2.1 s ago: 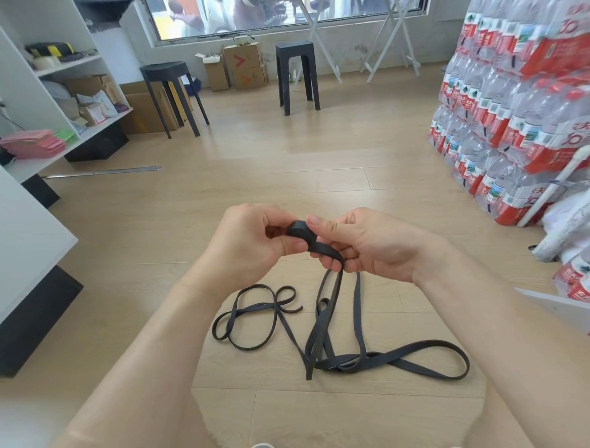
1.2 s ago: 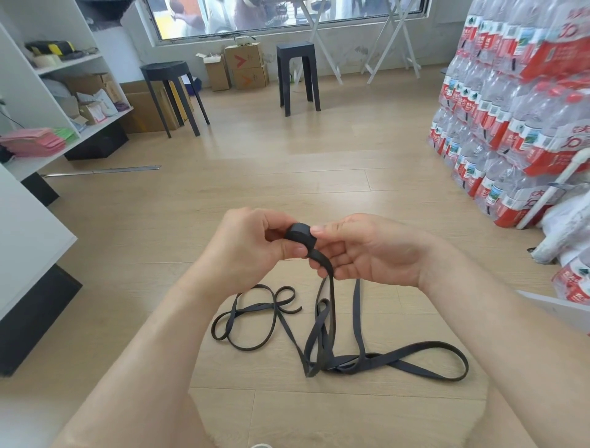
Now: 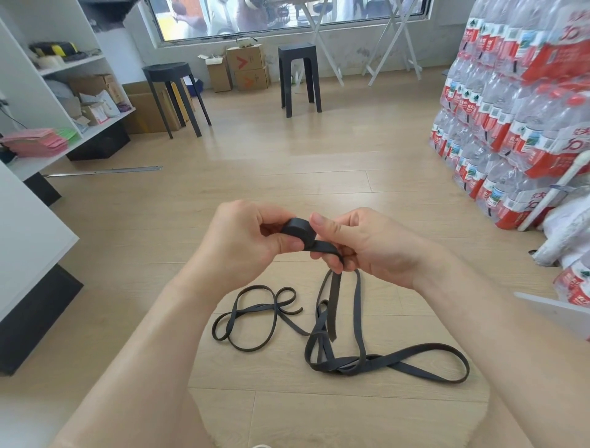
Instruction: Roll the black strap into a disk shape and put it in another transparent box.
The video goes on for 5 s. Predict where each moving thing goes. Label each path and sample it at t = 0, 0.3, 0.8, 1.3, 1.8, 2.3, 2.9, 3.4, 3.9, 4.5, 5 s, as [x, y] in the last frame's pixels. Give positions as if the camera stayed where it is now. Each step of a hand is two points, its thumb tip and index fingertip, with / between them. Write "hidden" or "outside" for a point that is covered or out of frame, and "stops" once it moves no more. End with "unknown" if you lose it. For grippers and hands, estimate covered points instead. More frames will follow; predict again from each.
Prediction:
black flat strap: [299, 232] [303, 230] [300, 219] [300, 233] [311, 214] [307, 231] [313, 214] [309, 223] [315, 215] [308, 230] [315, 219]
left hand: [300, 242]/[309, 232] [308, 240]/[313, 223] [303, 233]/[306, 219] [298, 243]/[304, 233] [318, 227]/[317, 218] [301, 240]/[311, 228] [320, 226]/[322, 218] [302, 232]/[314, 218] [320, 236]/[326, 222] [303, 243]/[315, 233] [325, 236]/[324, 223]
right hand: [310, 219]/[311, 261] [310, 222]/[306, 254] [321, 205]/[314, 256] [307, 220]/[311, 260] [323, 205]/[305, 244] [316, 216]/[318, 261] [322, 214]/[305, 242] [322, 203]/[313, 257] [323, 210]/[312, 244] [320, 215]/[318, 262] [318, 214]/[311, 247]

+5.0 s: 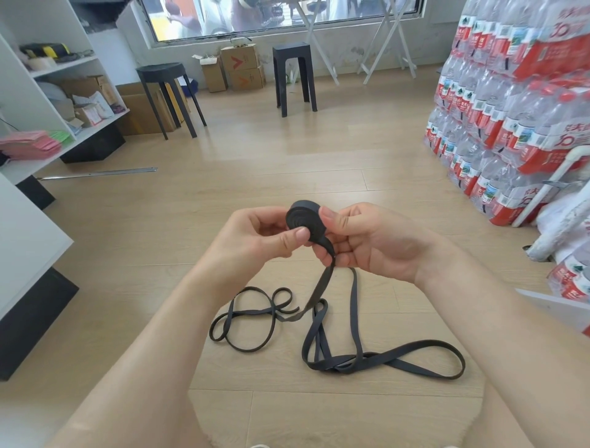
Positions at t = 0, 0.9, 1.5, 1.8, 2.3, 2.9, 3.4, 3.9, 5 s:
black flat strap: [306, 218] [296, 233] [300, 214] [301, 226] [305, 227] [279, 208] [277, 225] [281, 258] [287, 223]
left hand: [315, 234]/[316, 222] [295, 244]/[310, 233] [309, 231]/[308, 215] [301, 239]/[307, 223] [304, 239]/[310, 227] [284, 218]/[280, 209] [275, 231]/[279, 233] [281, 258]/[281, 271] [278, 203]/[288, 199]
right hand: [309, 213]/[302, 246] [303, 226]/[303, 263] [305, 209]/[295, 242] [307, 209]/[304, 251] [313, 211]/[311, 252] [313, 250]/[310, 232] [303, 232]/[285, 197] [297, 258]/[276, 235] [301, 232]/[297, 207]

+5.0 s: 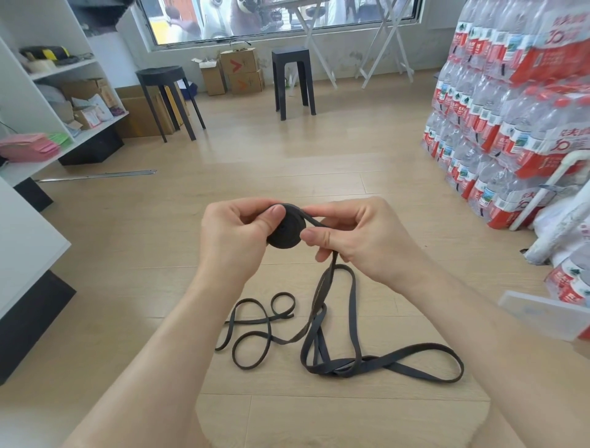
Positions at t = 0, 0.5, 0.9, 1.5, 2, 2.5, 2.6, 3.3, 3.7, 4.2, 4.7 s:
black flat strap: [287, 226] [290, 217] [305, 235] [301, 235] [295, 220] [308, 226] [311, 242] [305, 249] [317, 254] [334, 240] [293, 216]
left hand: [278, 206]/[289, 203] [276, 203]/[282, 200] [290, 225]/[302, 203] [291, 226]/[298, 218] [279, 215]/[284, 211] [293, 231]/[309, 196] [304, 254]/[336, 204] [329, 268]/[314, 238] [351, 285]/[329, 238] [323, 249]/[328, 224] [280, 218]/[281, 198]
right hand: [301, 235]/[297, 210] [294, 220]/[297, 192] [311, 233]/[299, 207] [307, 238]/[309, 225] [304, 223]/[308, 204] [318, 235]/[313, 209] [326, 245]/[322, 214] [312, 229]/[300, 249] [307, 258]/[302, 259] [335, 227]/[283, 232] [327, 213]/[319, 263]

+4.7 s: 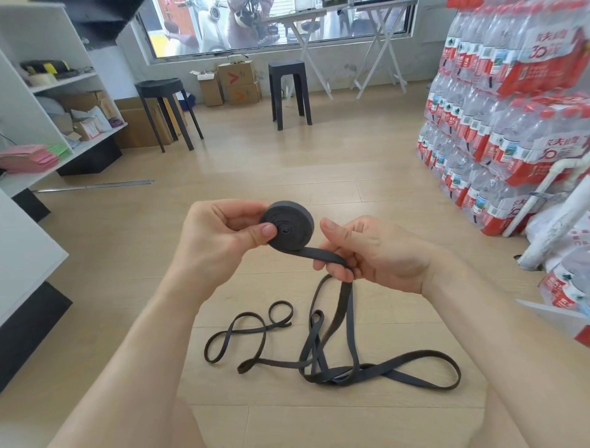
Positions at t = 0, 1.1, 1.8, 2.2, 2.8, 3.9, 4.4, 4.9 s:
black flat strap: [288, 226] [306, 214] [296, 236] [304, 243] [292, 222] [299, 212] [302, 235] [300, 243]
left hand: [275, 229]/[276, 209] [312, 230]/[308, 206] [280, 249]/[300, 227] [289, 247]/[308, 221] [282, 232]/[286, 209] [294, 223]/[292, 207] [288, 242]/[303, 225] [286, 248]/[305, 232]
right hand: [320, 224]/[313, 271] [330, 209]/[296, 232] [323, 214]/[307, 245] [311, 227]/[313, 239] [322, 211]/[314, 262] [327, 200]/[302, 259] [320, 220]/[320, 267] [311, 228]/[312, 273]

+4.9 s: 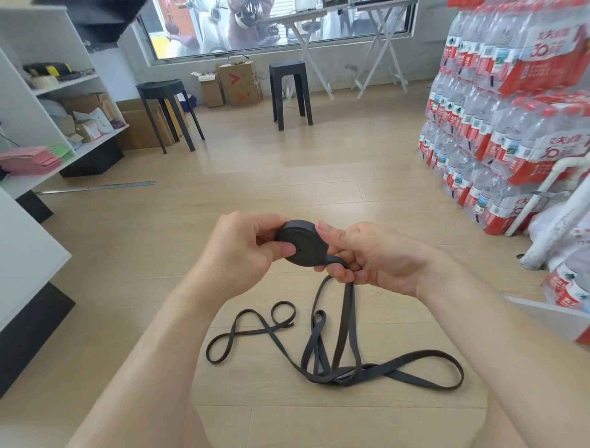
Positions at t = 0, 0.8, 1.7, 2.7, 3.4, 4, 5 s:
black flat strap: [302, 243] [304, 229] [312, 216] [304, 238] [302, 220] [305, 237] [306, 227]
left hand: [289, 248]/[307, 231] [294, 241]/[302, 217] [320, 239]/[314, 217] [288, 251]/[304, 229] [303, 240]/[299, 219] [296, 253]/[304, 234] [298, 244]/[303, 223]
right hand: [313, 228]/[315, 273] [328, 212]/[319, 266] [338, 203]/[302, 238] [319, 226]/[316, 270] [331, 200]/[314, 265] [316, 214]/[312, 270] [331, 205]/[317, 264]

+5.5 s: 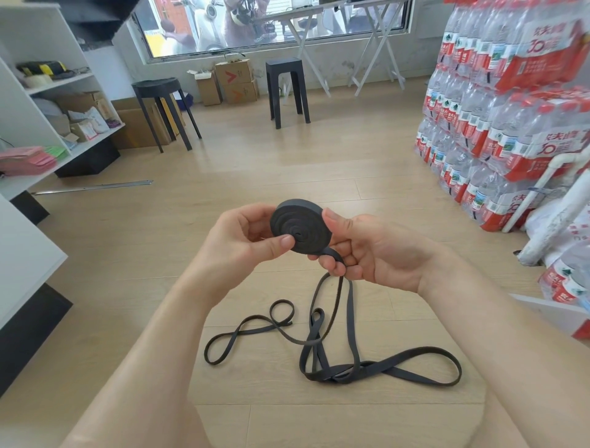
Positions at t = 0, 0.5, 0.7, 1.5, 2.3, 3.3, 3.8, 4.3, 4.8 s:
black flat strap: [301, 226] [298, 217] [299, 224] [299, 240] [297, 218] [300, 215] [297, 210] [302, 230] [305, 205]
left hand: [296, 241]/[297, 216] [298, 235]/[296, 215] [293, 242]/[297, 220] [286, 252]/[293, 238] [275, 227]/[281, 211] [293, 223]/[287, 196] [292, 234]/[291, 211] [283, 241]/[297, 222] [303, 224]/[305, 209]
right hand: [320, 214]/[304, 258] [331, 196]/[315, 262] [327, 205]/[320, 264] [313, 217]/[307, 273] [329, 201]/[319, 264] [325, 206]/[310, 254] [339, 191]/[314, 260] [323, 209]/[311, 265] [331, 198]/[289, 239]

